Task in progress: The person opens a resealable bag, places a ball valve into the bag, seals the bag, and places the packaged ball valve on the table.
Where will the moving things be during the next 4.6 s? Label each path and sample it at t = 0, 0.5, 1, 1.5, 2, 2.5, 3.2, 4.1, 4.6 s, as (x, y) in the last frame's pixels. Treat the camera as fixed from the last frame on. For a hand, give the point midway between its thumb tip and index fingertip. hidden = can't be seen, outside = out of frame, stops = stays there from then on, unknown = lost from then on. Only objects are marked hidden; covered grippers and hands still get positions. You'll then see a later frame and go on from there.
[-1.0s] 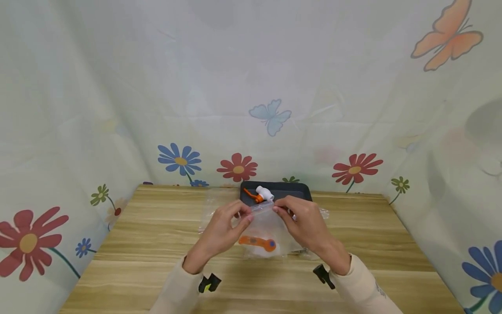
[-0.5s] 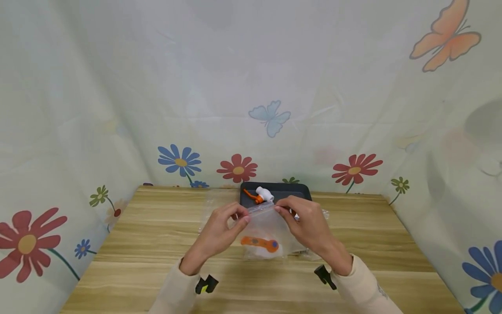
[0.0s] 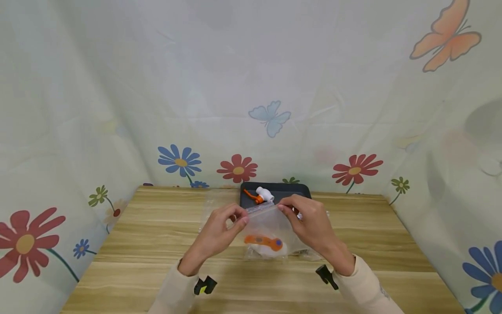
right hand: (282, 207) (283, 206) (286, 204) (290, 202) (292, 201) (291, 203) (289, 204) (284, 208) (279, 212)

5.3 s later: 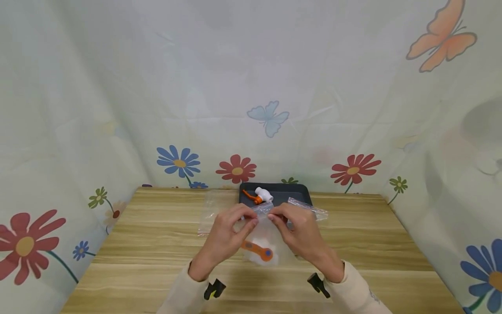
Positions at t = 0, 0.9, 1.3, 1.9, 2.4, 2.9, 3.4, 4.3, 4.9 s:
clear zip bag containing a ball valve: (261, 238) (265, 234) (267, 236) (261, 239) (266, 244) (288, 247) (310, 248) (330, 245) (330, 235)
left hand: (263, 219) (250, 220) (245, 221) (237, 221) (247, 224) (274, 229) (298, 234) (320, 227) (314, 211)
right hand: (272, 216) (281, 209) (285, 209) (287, 211) (301, 219) (328, 223) (348, 225) (369, 221) (357, 205)

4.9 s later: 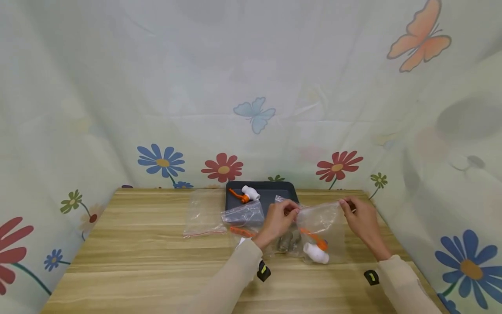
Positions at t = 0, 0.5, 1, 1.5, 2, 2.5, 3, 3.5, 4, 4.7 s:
left hand: (302, 208) (299, 205) (295, 205) (293, 201) (283, 203) (256, 206) (230, 208) (222, 219) (217, 225) (214, 229)
right hand: (342, 201) (333, 196) (330, 196) (329, 188) (317, 189) (297, 196) (275, 205) (257, 215) (244, 225) (238, 229)

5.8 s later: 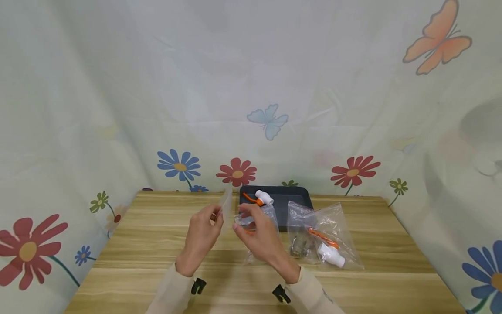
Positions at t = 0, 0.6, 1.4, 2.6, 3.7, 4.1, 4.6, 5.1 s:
clear zip bag with red seal line: (227, 206) (249, 195) (256, 199) (253, 219) (230, 224) stops
left hand: (227, 211) (247, 211) (245, 219) (243, 218) (232, 216) stops
right hand: (241, 215) (251, 208) (277, 217) (270, 216) (259, 188) (251, 188) (249, 192) (248, 199)

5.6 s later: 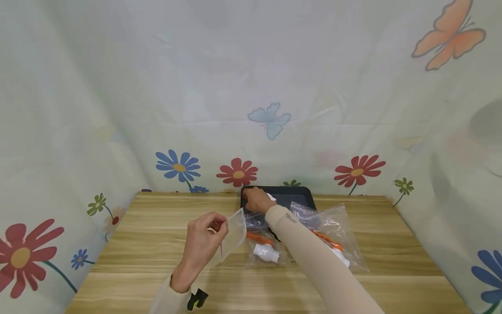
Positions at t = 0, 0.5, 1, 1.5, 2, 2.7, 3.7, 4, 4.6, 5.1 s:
clear zip bag with red seal line: (231, 235) (233, 235) (233, 235) (233, 236) (234, 233) (237, 229) (243, 221) (243, 221) (246, 220) (252, 220)
white ball valve with orange handle: (268, 198) (270, 198) (271, 199) (273, 200) (274, 198) (278, 194) (274, 198) (262, 211) (254, 219) (254, 219)
left hand: (232, 221) (234, 220) (234, 220) (236, 219) (237, 217) (239, 215) (240, 208) (241, 208) (244, 209) (249, 209)
right hand: (251, 200) (253, 208) (254, 200) (270, 192) (277, 190) (283, 185) (288, 197) (282, 207) (273, 212) (264, 218)

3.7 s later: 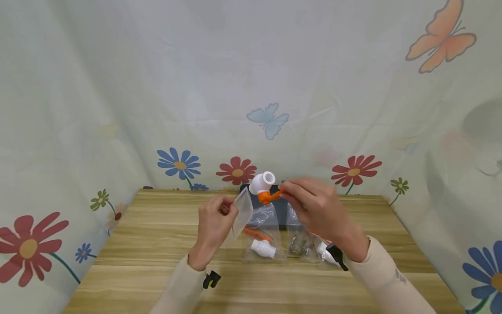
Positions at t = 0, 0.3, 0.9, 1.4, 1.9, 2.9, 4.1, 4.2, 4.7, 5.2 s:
clear zip bag with red seal line: (241, 216) (241, 216) (244, 216) (249, 215) (252, 220) (244, 227) (246, 226) (246, 226) (260, 230) (262, 232)
white ball valve with orange handle: (264, 188) (256, 196) (253, 204) (251, 209) (252, 213) (242, 235) (240, 238) (242, 239) (262, 244) (260, 246)
left hand: (238, 204) (239, 204) (242, 205) (246, 205) (252, 207) (237, 200) (234, 200) (234, 200) (243, 201) (264, 207)
right hand: (283, 192) (277, 202) (268, 207) (260, 213) (254, 213) (256, 212) (261, 216) (262, 214) (270, 206) (266, 207)

